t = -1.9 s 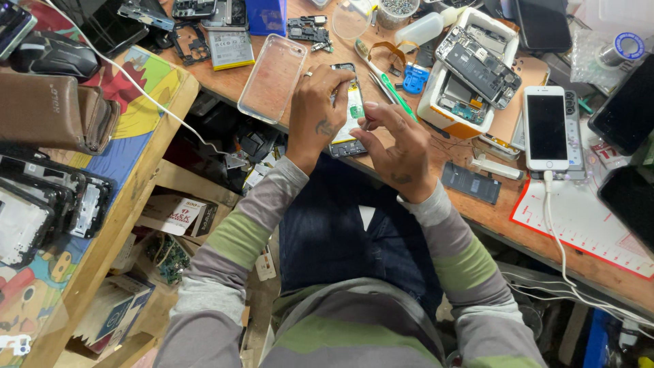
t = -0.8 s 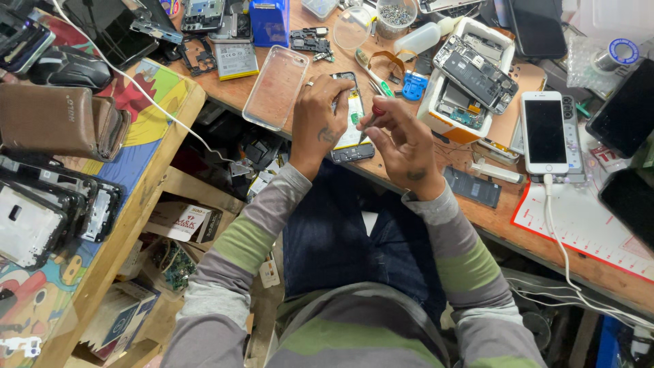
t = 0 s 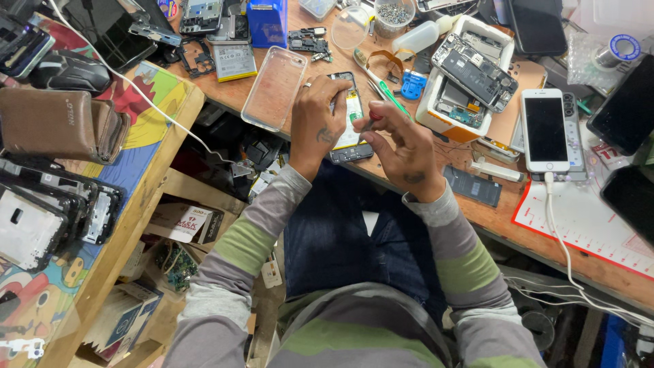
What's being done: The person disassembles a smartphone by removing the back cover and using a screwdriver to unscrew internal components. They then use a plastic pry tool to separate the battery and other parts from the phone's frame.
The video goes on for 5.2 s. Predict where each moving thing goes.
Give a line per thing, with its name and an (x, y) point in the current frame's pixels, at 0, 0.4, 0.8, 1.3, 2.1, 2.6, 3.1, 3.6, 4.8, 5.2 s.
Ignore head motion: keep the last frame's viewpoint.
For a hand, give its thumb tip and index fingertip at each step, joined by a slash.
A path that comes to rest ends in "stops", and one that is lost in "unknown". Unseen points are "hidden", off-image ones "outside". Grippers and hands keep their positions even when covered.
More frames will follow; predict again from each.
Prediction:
red-capped precision screwdriver: (369, 124) (373, 122) (375, 121) (375, 122) (384, 118) (425, 112) (424, 113) (389, 127) (374, 136) (371, 139)
left hand: (345, 93)/(349, 87) (344, 93)/(348, 87) (344, 92)/(348, 87) (343, 89)/(347, 82) (351, 148)/(359, 139) (367, 103)/(365, 99) outside (360, 103)/(366, 94) (357, 107)/(360, 99) (357, 106)/(361, 99)
right hand: (365, 137)/(374, 103) (365, 135)/(375, 102) (366, 135)/(381, 102) (367, 135)/(386, 102) (376, 128)/(407, 90) (416, 117)/(467, 87) (411, 124)/(458, 93) (377, 140)/(406, 107) (358, 148)/(377, 116) (361, 150)/(375, 122)

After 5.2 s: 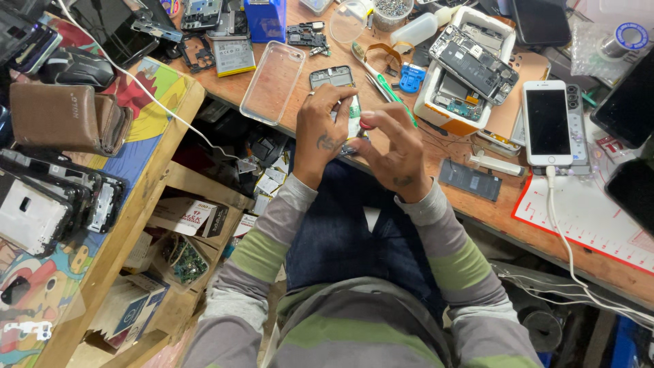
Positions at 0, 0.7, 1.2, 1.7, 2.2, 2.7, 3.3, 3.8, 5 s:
red-capped precision screwdriver: (363, 130) (368, 123) (368, 128) (370, 125) (374, 118) (372, 128) (395, 122) (395, 120) (404, 121)
opened smartphone with white and yellow battery: (339, 111) (339, 111) (340, 110) (340, 111) (339, 109) (341, 110) (343, 111) (344, 108) (354, 112)
left hand: (351, 98)/(354, 91) (350, 98)/(354, 91) (350, 98)/(354, 91) (349, 98)/(353, 92) (352, 131)/(357, 125) (354, 146)/(355, 142) (358, 148)/(354, 145) (358, 149)/(354, 145) (358, 116)/(352, 112)
right hand: (353, 142)/(365, 113) (362, 142)/(373, 108) (360, 141)/(373, 113) (362, 133)/(375, 104) (367, 133)/(387, 99) (361, 140)/(382, 107) (388, 125)/(420, 94) (384, 127)/(412, 98) (396, 124)/(428, 95)

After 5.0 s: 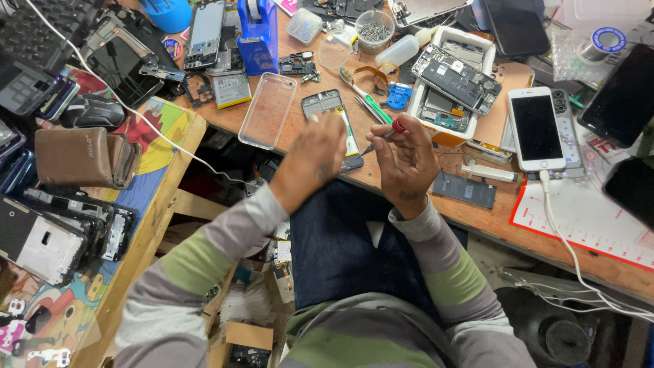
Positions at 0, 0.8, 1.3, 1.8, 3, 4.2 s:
red-capped precision screwdriver: (383, 138) (380, 138) (357, 145) (351, 151) (352, 143) (358, 150)
left hand: (344, 137)/(338, 133) (351, 54)/(351, 52) (340, 121)/(340, 116) (340, 120)/(340, 117) (338, 120)/(339, 116) (348, 180)/(344, 159)
right hand: (377, 142)/(403, 114) (372, 144)/(394, 115) (351, 154)/(362, 129) (345, 159)/(356, 135) (349, 161)/(356, 133) (349, 156)/(362, 127)

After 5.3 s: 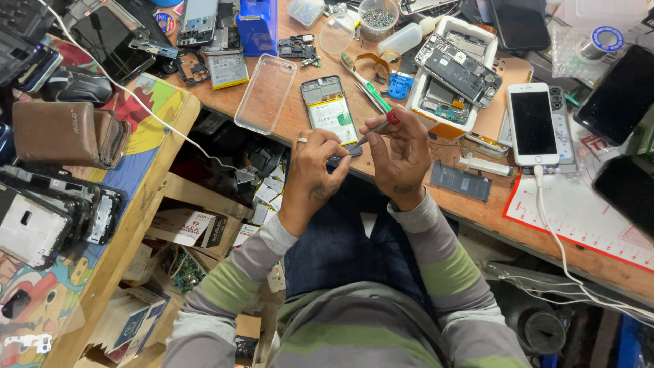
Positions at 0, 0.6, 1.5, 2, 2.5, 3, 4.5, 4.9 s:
red-capped precision screwdriver: (377, 129) (367, 129) (374, 130) (384, 127) (391, 121) (350, 131) (338, 131) (340, 128)
left hand: (348, 159)/(343, 155) (337, 148)/(335, 145) (349, 157)/(346, 149) (369, 53)/(358, 55) (370, 5)/(370, 0) (318, 119)/(321, 113) stops
right hand: (370, 136)/(397, 108) (360, 141)/(380, 113) (367, 139)/(393, 111) (375, 133)/(405, 105) (379, 132)/(411, 104) (344, 142)/(359, 112) (333, 146)/(337, 116) (337, 144)/(341, 113)

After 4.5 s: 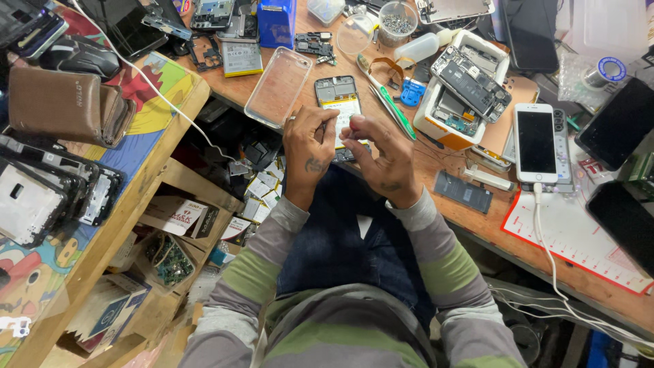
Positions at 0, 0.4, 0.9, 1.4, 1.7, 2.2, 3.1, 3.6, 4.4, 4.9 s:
red-capped precision screwdriver: (354, 130) (355, 127) (355, 127) (357, 133) (358, 128) (354, 132) (359, 132) (362, 124) (382, 123) (385, 121)
left hand: (334, 120)/(335, 113) (334, 121)/(335, 114) (335, 121)/(336, 114) (335, 121)/(336, 114) (335, 121)/(336, 114) (335, 121)/(336, 114) (335, 121)/(336, 114) (335, 120)/(336, 114) (349, 156)/(342, 153) (348, 154)/(344, 148)
right hand: (346, 144)/(355, 114) (350, 143)/(358, 112) (349, 147)/(362, 113) (344, 149)/(365, 114) (349, 146)/(363, 111) (346, 149)/(360, 113) (350, 142)/(367, 113) (352, 139)/(373, 103) (371, 131)/(410, 101) (369, 132)/(407, 101)

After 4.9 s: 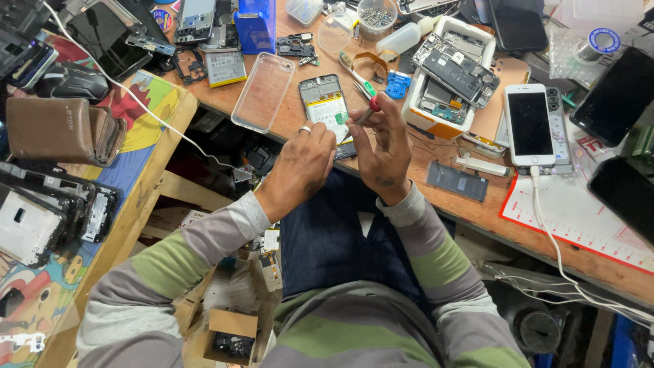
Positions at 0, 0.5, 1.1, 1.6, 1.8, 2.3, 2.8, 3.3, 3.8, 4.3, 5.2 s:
red-capped precision screwdriver: (365, 116) (364, 115) (380, 111) (391, 110) (392, 108) (374, 115) (346, 120) (335, 117) (331, 117) (334, 123) (338, 115)
left hand: (333, 152)/(329, 146) (335, 150)/(329, 140) (337, 118)/(329, 114) outside (378, 4)/outside (340, 157)/(331, 123) (350, 162)/(334, 126) (346, 164)/(334, 126) (345, 162)/(332, 119) (346, 165)/(333, 125) (348, 165)/(332, 128)
right hand: (351, 128)/(383, 94) (351, 129)/(379, 96) (368, 121)/(407, 87) (374, 124)/(413, 89) (375, 121)/(414, 88) (361, 128)/(394, 93) (339, 137)/(358, 103) (326, 132)/(341, 98) (326, 135)/(329, 100) (327, 134)/(339, 103) (332, 131)/(339, 99)

